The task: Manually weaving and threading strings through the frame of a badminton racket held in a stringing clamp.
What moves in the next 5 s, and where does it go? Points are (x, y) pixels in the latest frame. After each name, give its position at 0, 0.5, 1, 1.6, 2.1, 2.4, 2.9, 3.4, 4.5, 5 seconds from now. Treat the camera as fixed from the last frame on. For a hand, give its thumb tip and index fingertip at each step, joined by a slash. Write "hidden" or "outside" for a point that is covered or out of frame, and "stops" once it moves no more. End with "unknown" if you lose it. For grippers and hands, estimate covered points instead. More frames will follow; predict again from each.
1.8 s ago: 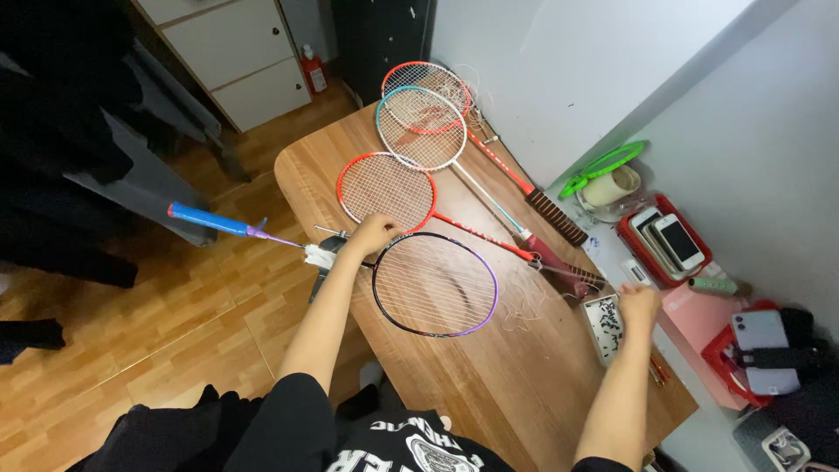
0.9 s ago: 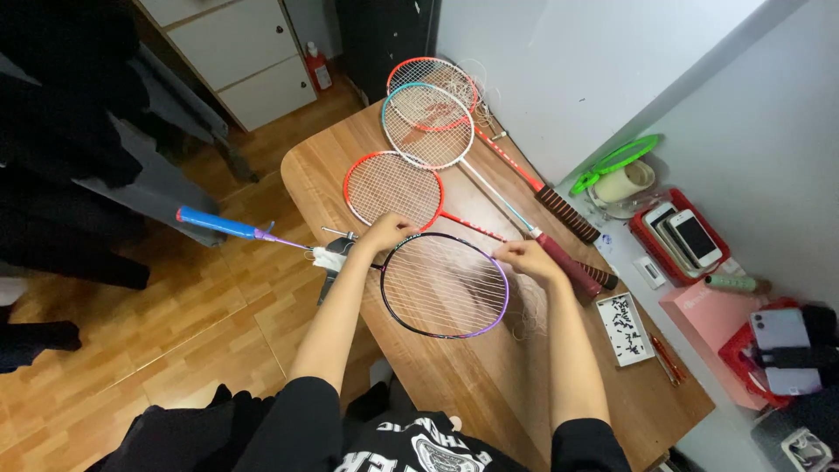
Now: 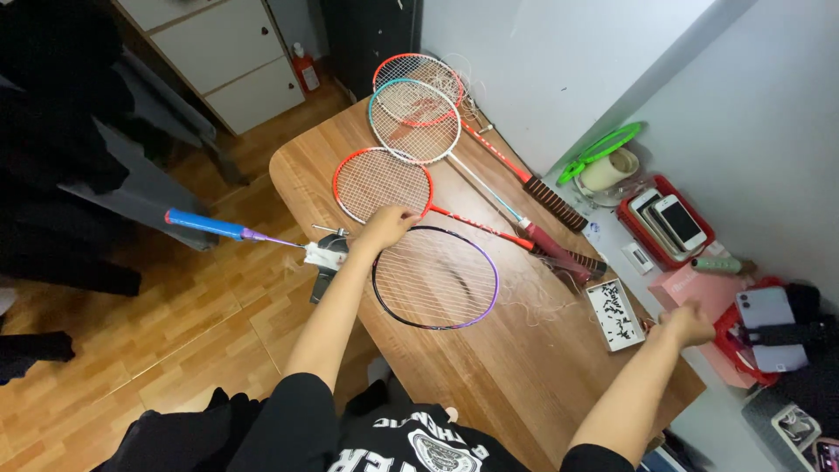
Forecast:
thin white racket string: (544, 295) (550, 291) (538, 299) (542, 336) (535, 367) (541, 348) (516, 349) (528, 329) (540, 331) (540, 322)
left hand: (416, 220)/(415, 216) (476, 219)/(479, 212) (535, 292)/(542, 289) (526, 456)/(533, 455) (539, 425)/(538, 426) (525, 423)/(517, 415) (509, 408)/(524, 396) (476, 241)/(479, 226) (514, 232)/(517, 234) (610, 376)/(607, 376)
right hand: (696, 303)/(691, 304) (687, 282)/(666, 288) (538, 240)/(567, 221) (700, 242)/(736, 238) (583, 253)/(589, 241) (479, 294)/(489, 294) (528, 265)/(520, 268) (547, 264)/(538, 267) (578, 293)/(578, 307) (650, 354)/(634, 328)

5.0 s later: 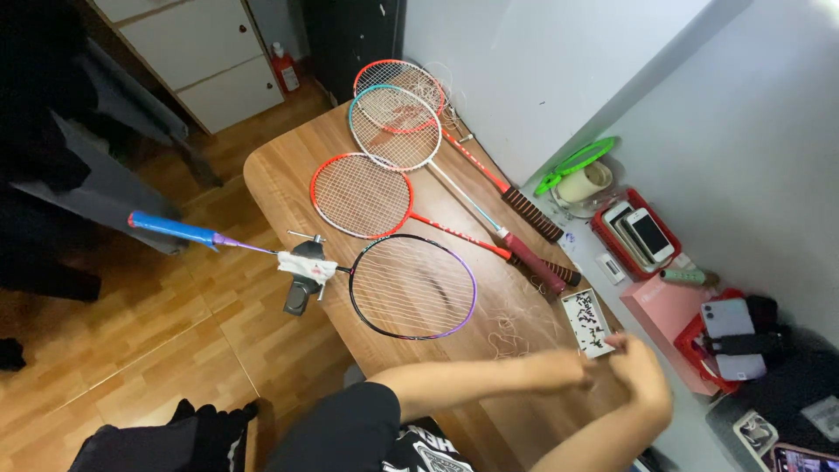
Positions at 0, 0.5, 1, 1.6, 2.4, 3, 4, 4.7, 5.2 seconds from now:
thin white racket string: (518, 334) (514, 334) (506, 341) (501, 341) (500, 330) (492, 310) (544, 319) (552, 319) (542, 334)
left hand: (585, 390)/(582, 390) (535, 452)/(535, 452) (519, 445)/(517, 441) (516, 444)/(526, 447) (504, 419)/(522, 412) (448, 278)/(437, 239) (472, 297)/(485, 272) (578, 373)/(578, 373) unknown
right hand: (623, 369)/(609, 342) (489, 278)/(505, 258) (564, 250)/(572, 251) (517, 269)/(506, 251) (470, 257)/(467, 257) (485, 237)/(481, 239) (668, 361)/(679, 360) (577, 377)/(570, 371) (479, 354)/(463, 353)

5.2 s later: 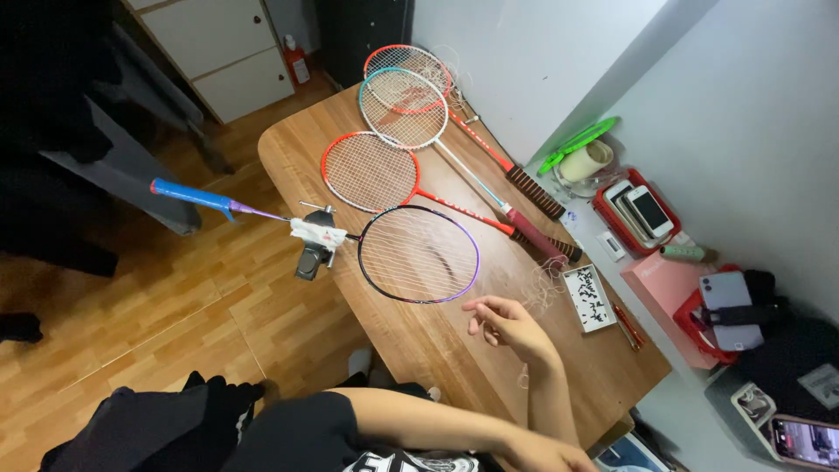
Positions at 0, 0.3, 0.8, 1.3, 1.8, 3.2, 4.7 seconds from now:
thin white racket string: (540, 286) (541, 287) (504, 360) (494, 389) (472, 361) (483, 360) (475, 346)
right hand: (480, 306)/(465, 306) (486, 309)/(487, 301) (460, 390)/(456, 366) (528, 393)/(513, 370) (463, 233)/(458, 228) (471, 249)/(464, 254) (491, 256)/(487, 258)

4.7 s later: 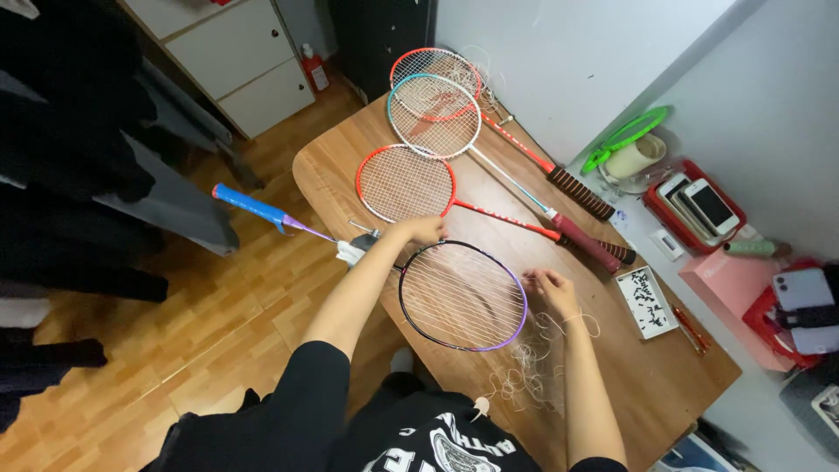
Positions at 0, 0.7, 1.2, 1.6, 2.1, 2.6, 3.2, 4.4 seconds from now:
thin white racket string: (524, 364) (517, 377) (523, 351) (522, 345) (346, 192) (398, 200) (306, 195) (337, 216)
left hand: (443, 240)/(440, 242) (409, 192)/(405, 196) (362, 173)/(375, 171) (334, 189)/(343, 151) (340, 189)/(348, 152) (345, 232)/(359, 204) (385, 246)/(382, 224) (257, 196)/(262, 186)
right hand: (536, 270)/(530, 272) (561, 383)/(557, 368) (603, 441)/(591, 441) (574, 339)/(570, 331) (443, 237)/(440, 236) (424, 206)/(424, 197) (289, 180)/(293, 181) (439, 229)/(432, 228)

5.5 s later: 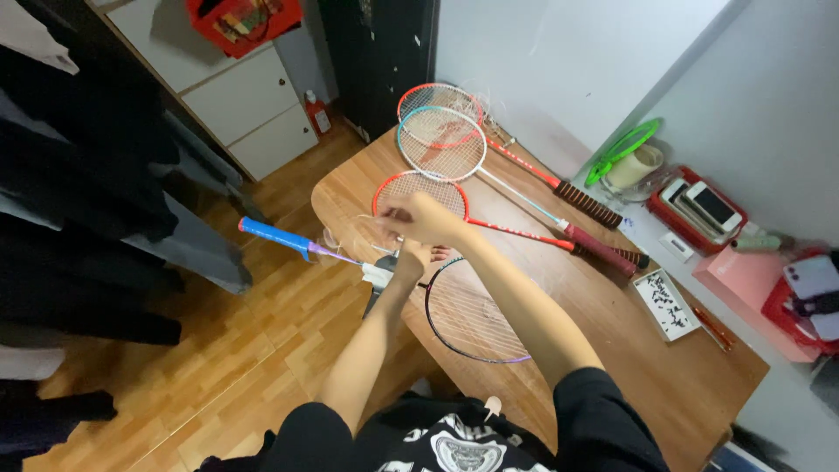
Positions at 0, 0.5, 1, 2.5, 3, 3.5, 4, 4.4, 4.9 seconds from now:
thin white racket string: (367, 233) (374, 210) (385, 222) (391, 240) (377, 237) (374, 238) (374, 239) (356, 239) (351, 235)
left hand: (435, 238)/(438, 231) (314, 183)/(320, 175) (392, 259)/(389, 241) (434, 266)/(431, 253) (415, 235)/(420, 235) (415, 225)/(426, 232) (417, 227)/(428, 234) (387, 222)/(398, 223) (269, 220)/(278, 212)
right hand: (389, 221)/(384, 212) (455, 246)/(455, 246) (405, 203)/(403, 205) (414, 234)/(407, 238) (457, 250)/(458, 247) (527, 277)/(526, 294) (558, 263)/(552, 269) (542, 277)/(544, 282) (532, 276)/(530, 266)

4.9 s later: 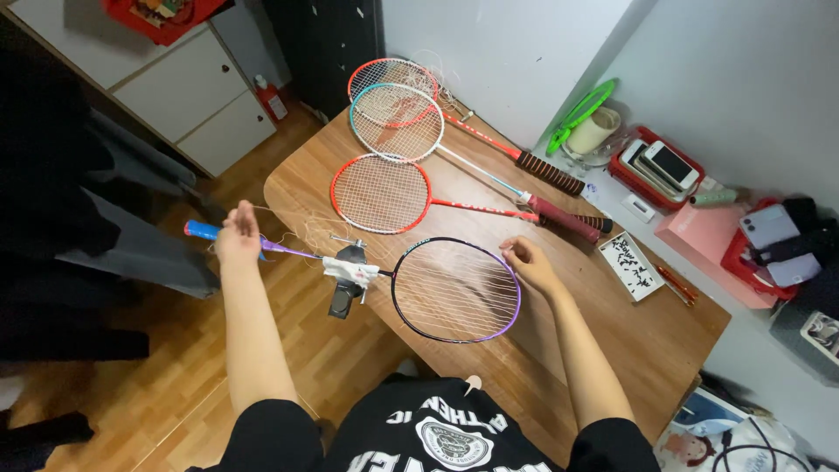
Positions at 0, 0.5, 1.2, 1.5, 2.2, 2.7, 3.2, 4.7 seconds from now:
thin white racket string: (312, 229) (314, 235) (323, 236) (328, 238) (313, 247) (321, 252) (335, 238) (328, 245)
left hand: (224, 221)/(233, 211) (354, 214)/(358, 216) (409, 230)/(412, 229) (345, 212)/(356, 207) (287, 229)/(293, 227) (438, 238)/(453, 229) (414, 219)/(419, 216) (306, 238)/(309, 228)
right hand: (502, 254)/(500, 244) (493, 244)/(498, 236) (509, 242)/(515, 239) (534, 245)/(539, 245) (563, 257)/(569, 243) (502, 253)/(500, 256) (488, 246)/(486, 245) (528, 264)/(521, 267)

